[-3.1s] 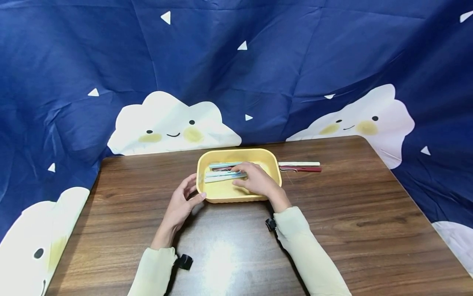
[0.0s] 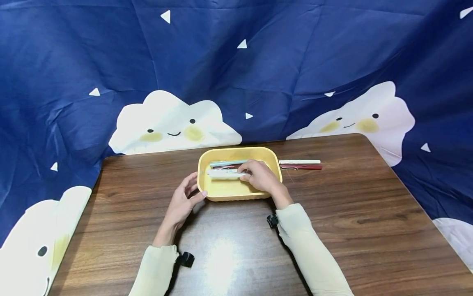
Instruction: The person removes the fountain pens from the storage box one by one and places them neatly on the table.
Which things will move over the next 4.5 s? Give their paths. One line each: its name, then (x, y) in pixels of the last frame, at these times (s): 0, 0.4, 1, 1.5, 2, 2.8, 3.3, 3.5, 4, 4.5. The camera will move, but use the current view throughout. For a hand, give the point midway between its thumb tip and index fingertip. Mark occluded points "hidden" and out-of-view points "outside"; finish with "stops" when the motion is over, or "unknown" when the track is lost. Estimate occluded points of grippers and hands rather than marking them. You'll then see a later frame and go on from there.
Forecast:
white fountain pen: (232, 175) (234, 170) (241, 168) (248, 166) (257, 165) (268, 165) (275, 165) (279, 165) (288, 165) (295, 166)
right hand: (244, 176) (247, 173) (255, 170) (262, 167) (270, 166) (281, 166) (288, 167) (291, 167) (301, 166) (307, 168)

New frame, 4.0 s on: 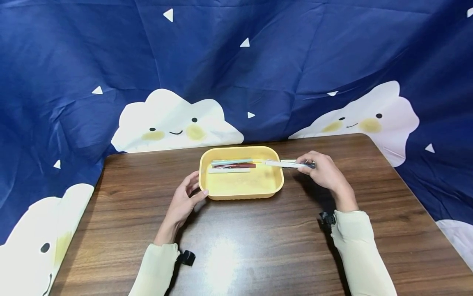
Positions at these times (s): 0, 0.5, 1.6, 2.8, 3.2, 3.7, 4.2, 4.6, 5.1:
white fountain pen: (290, 164) (297, 166) (306, 169) stops
right hand: (303, 166) (309, 168) (318, 171) (319, 172) (319, 171) (319, 169) (314, 163) (306, 159) (293, 156)

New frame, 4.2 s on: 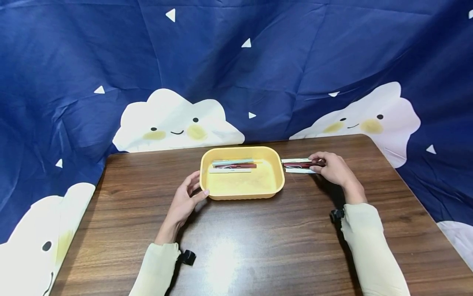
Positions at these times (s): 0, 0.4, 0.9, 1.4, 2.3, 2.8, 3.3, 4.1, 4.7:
right hand: (315, 164) (307, 160) (293, 156) (281, 156) (261, 161) (251, 165) (243, 169) (241, 174) (244, 176)

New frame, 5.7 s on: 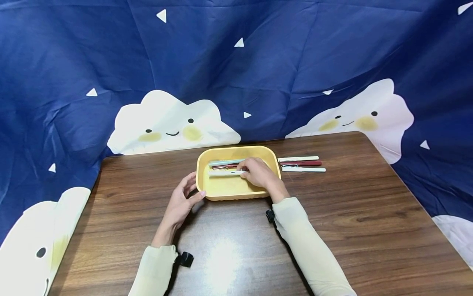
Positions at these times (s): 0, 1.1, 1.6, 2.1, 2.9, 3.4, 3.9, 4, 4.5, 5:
white fountain pen: (231, 173) (236, 169) (245, 167) (254, 166) (265, 165) (278, 165) (286, 167) (288, 167) (299, 168) (305, 171)
right hand: (244, 173) (252, 170) (262, 167) (270, 167) (280, 167) (293, 166) (301, 168) (303, 169) (313, 172) (318, 173)

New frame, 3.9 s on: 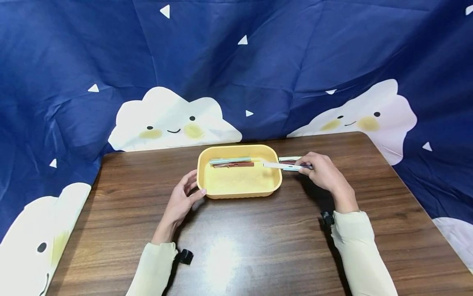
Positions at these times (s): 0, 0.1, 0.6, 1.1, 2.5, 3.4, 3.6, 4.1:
white fountain pen: (287, 166) (289, 167) (301, 168) (306, 171) stops
right hand: (303, 168) (305, 168) (314, 171) (320, 173) (319, 172) (321, 171) (320, 168) (313, 161)

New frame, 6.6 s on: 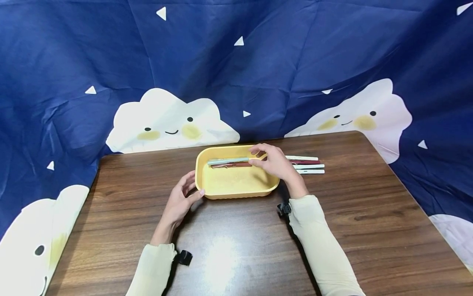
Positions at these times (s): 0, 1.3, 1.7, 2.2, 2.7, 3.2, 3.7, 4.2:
dark red fountain pen: (231, 165) (231, 165) (231, 166) (231, 168) (230, 170) (230, 166) (235, 164) (242, 162)
right hand: (255, 156) (242, 166) (240, 169) (243, 169) (244, 171) (244, 168) (250, 166) (258, 163)

